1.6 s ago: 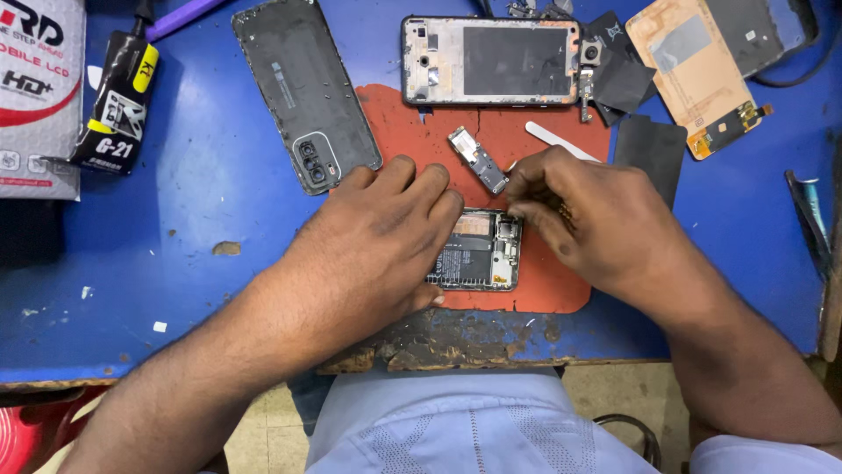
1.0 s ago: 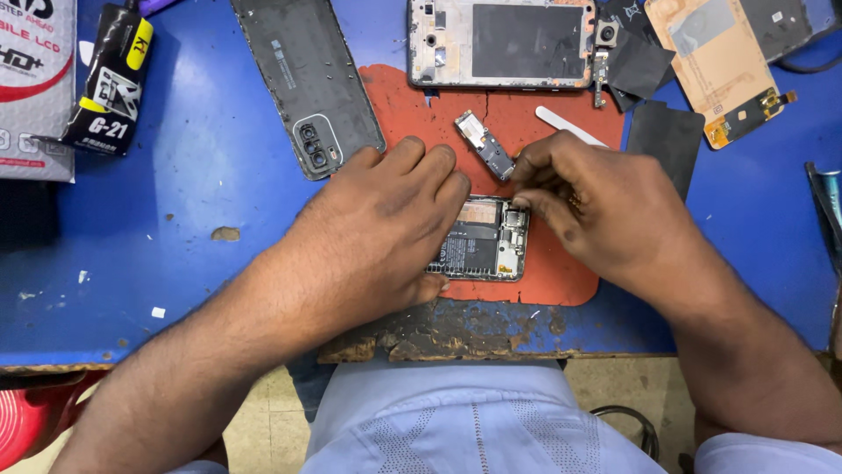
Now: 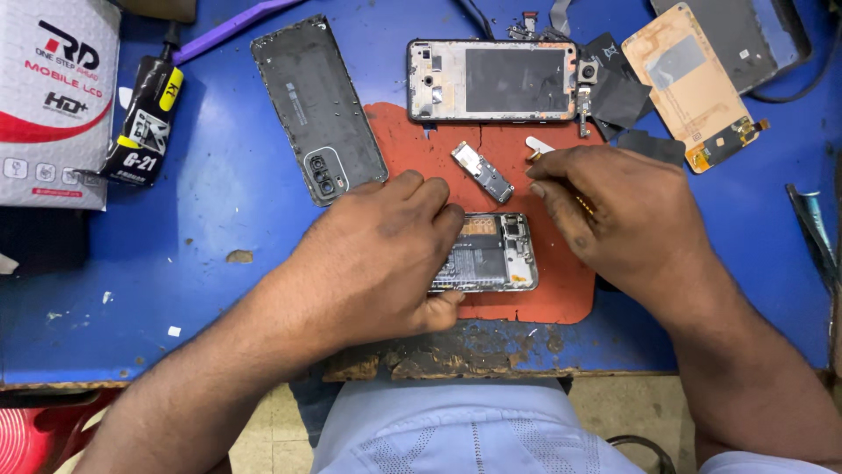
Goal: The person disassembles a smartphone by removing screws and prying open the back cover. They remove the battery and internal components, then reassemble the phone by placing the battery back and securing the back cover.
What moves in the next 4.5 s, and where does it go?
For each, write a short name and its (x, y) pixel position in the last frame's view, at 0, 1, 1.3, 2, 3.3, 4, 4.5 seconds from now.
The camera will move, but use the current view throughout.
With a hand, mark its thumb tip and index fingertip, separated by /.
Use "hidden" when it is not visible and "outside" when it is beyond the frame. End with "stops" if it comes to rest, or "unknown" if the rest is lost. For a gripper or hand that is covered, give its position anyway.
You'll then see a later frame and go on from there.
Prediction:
opened smartphone chassis with battery: (474, 253) (458, 199) (456, 197) (459, 189) (411, 212) (446, 194) (457, 197)
yellow-backed Meetoo display panel: hidden hidden hidden hidden (395, 229) (415, 247) (417, 272)
small gold screwdriver: (580, 199) (545, 168) stops
left hand: (454, 302)/(435, 236) (441, 187)/(429, 194) (440, 186)/(426, 194) (435, 189)/(417, 213) (417, 139)/(418, 214) (417, 191)/(447, 183) (434, 195)/(447, 186)
right hand: (542, 187)/(545, 170) (551, 219)/(525, 203) (554, 214)/(525, 198) (507, 219)/(475, 196) (453, 213)/(438, 200) (487, 234)/(486, 221) (467, 278)/(474, 256)

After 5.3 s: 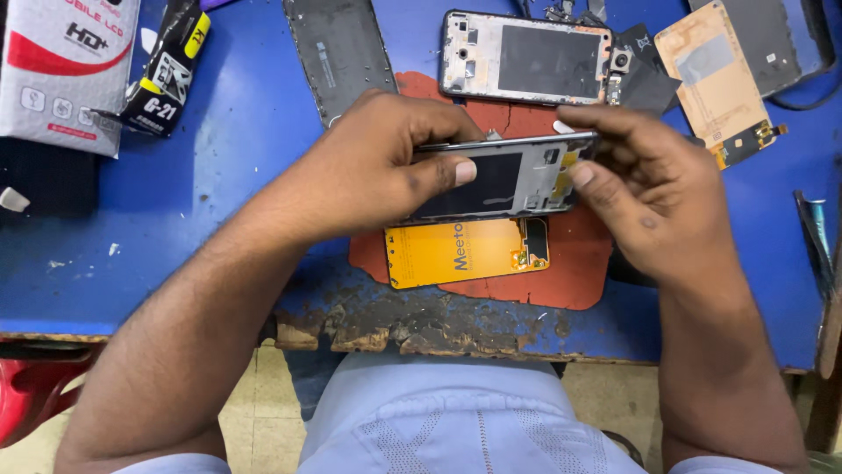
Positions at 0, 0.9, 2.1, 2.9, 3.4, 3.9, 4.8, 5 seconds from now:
opened smartphone chassis with battery: (497, 179) (543, 95) (490, 105) (498, 156) (503, 156) (506, 160) (499, 154) (499, 155)
left hand: (473, 169)/(483, 149) (464, 147)/outside (470, 109)/outside (499, 161)/outside (497, 154)/outside (502, 154)/outside (498, 149)/outside (497, 153)/outside
right hand: (574, 168)/(571, 117) (650, 125)/(632, 84) (545, 226)/(573, 186) (481, 296)/(524, 238) (484, 294)/(534, 228) (494, 301)/(604, 217) (486, 290)/(535, 214) (486, 290)/(541, 214)

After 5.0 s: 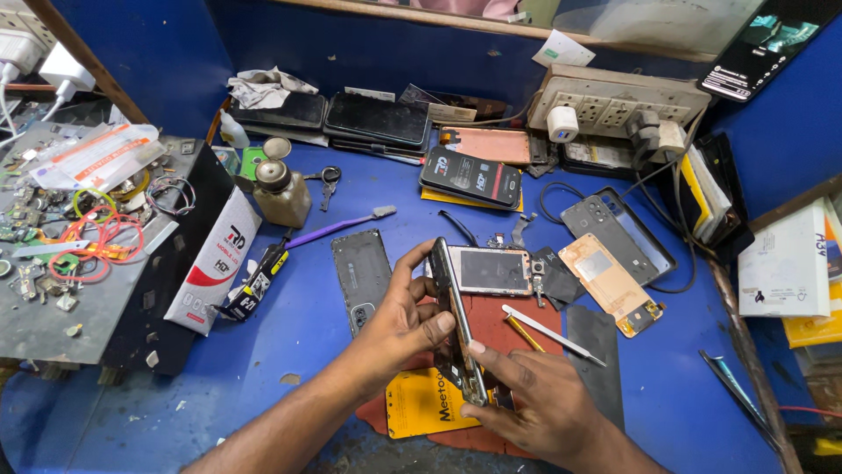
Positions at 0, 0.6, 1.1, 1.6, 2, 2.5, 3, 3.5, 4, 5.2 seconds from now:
opened smartphone chassis with battery: (458, 320) (458, 322) (455, 325) (451, 328) (447, 327) (449, 310) (447, 307) (445, 304) (446, 306) (454, 304)
left hand: (453, 315)/(435, 244) (453, 315)/(435, 242) (453, 314)/(431, 242) (453, 322)/(430, 243) (444, 319)/(418, 235) (429, 318)/(416, 221) (422, 296)/(416, 224) (423, 288)/(416, 233) (424, 287)/(428, 257) (428, 291)/(410, 246)
right hand: (465, 412)/(478, 342) (467, 411)/(477, 343) (465, 412)/(470, 345) (464, 417)/(463, 355) (467, 419)/(480, 333) (496, 356)/(483, 317) (496, 361)/(489, 312) (491, 383)/(489, 318) (490, 375)/(489, 318) (504, 370)/(515, 333)

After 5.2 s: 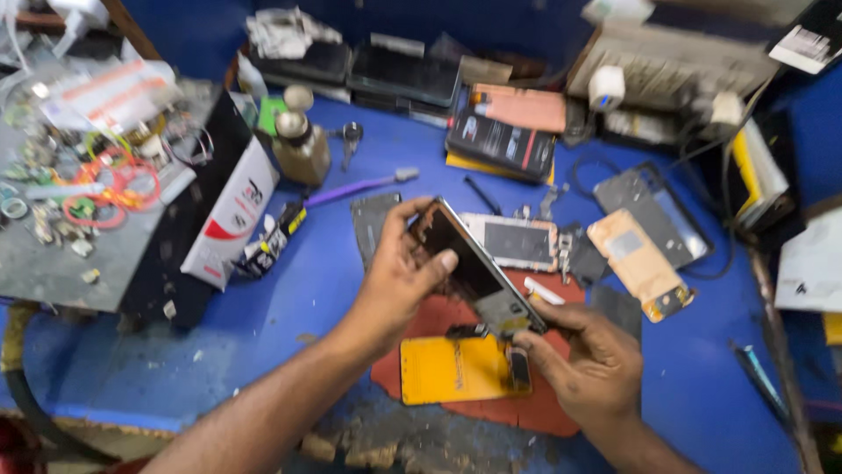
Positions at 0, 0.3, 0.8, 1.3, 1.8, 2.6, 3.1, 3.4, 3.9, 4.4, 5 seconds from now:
opened smartphone chassis with battery: (476, 270) (474, 257) (486, 256) (488, 256) (492, 259) (500, 257) (495, 263) stops
left hand: (450, 256)/(433, 207) (446, 243)/(430, 212) (449, 243)/(443, 214) (449, 247)/(441, 218) (456, 253)/(444, 198) (455, 276)/(498, 214) (458, 300)/(503, 237) (457, 283)/(482, 213) (444, 257)/(456, 183) (437, 251)/(447, 178) (435, 246)/(434, 184)
right hand: (523, 339)/(538, 304) (530, 328)/(547, 290) (551, 313)/(582, 275) (558, 304)/(574, 279) (569, 296)/(567, 269) (523, 320)/(547, 314) (519, 324)/(543, 319) (517, 322)/(538, 318) (522, 319)/(542, 316) (527, 314)/(545, 316) (527, 312)/(547, 315)

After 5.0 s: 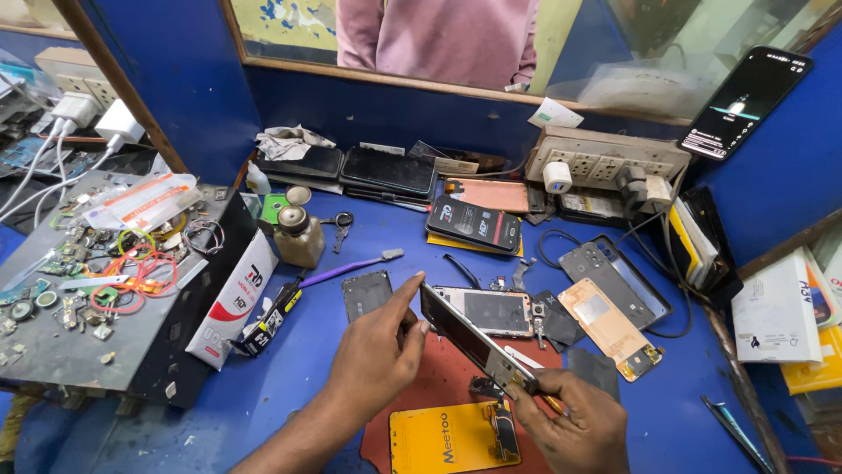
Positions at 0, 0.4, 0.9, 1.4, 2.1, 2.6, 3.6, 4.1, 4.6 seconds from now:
opened smartphone chassis with battery: (478, 340) (477, 338) (477, 339) (460, 341) (449, 337) (437, 315) (455, 332) (481, 362) (488, 358)
left hand: (424, 328)/(420, 273) (426, 330)/(419, 276) (427, 332)/(420, 276) (435, 327)/(423, 275) (434, 334)/(410, 266) (423, 325)/(395, 255) (439, 340)/(428, 270) (462, 365)/(458, 291) (452, 370)/(458, 290)
right hand: (514, 389)/(532, 390) (512, 390)/(531, 388) (511, 394)/(530, 389) (494, 407)/(500, 390) (481, 414)/(480, 393) (511, 378)/(514, 368) (518, 372)/(517, 337) (515, 389)/(505, 347) (522, 379)/(511, 342)

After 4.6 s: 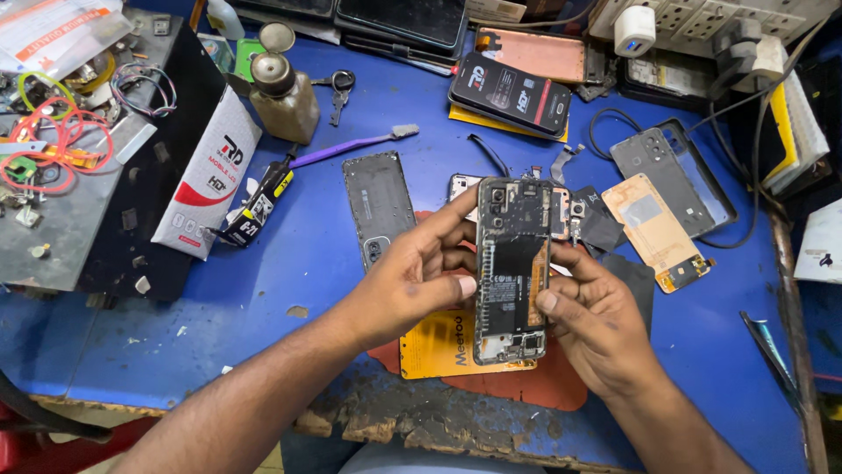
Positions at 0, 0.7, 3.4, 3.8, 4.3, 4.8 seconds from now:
opened smartphone chassis with battery: (512, 270) (538, 243) (531, 224) (496, 269) (519, 251) (542, 275)
left hand: (470, 285)/(487, 187) (478, 295)/(511, 240) (48, 205)/(47, 206) (442, 252)/(457, 275) (473, 291)/(487, 282) (491, 294)/(478, 305)
right hand: (547, 295)/(539, 252) (561, 283)/(562, 238) (496, 252)/(504, 243) (515, 290)/(521, 282) (530, 284)/(531, 241) (539, 320)/(548, 279)

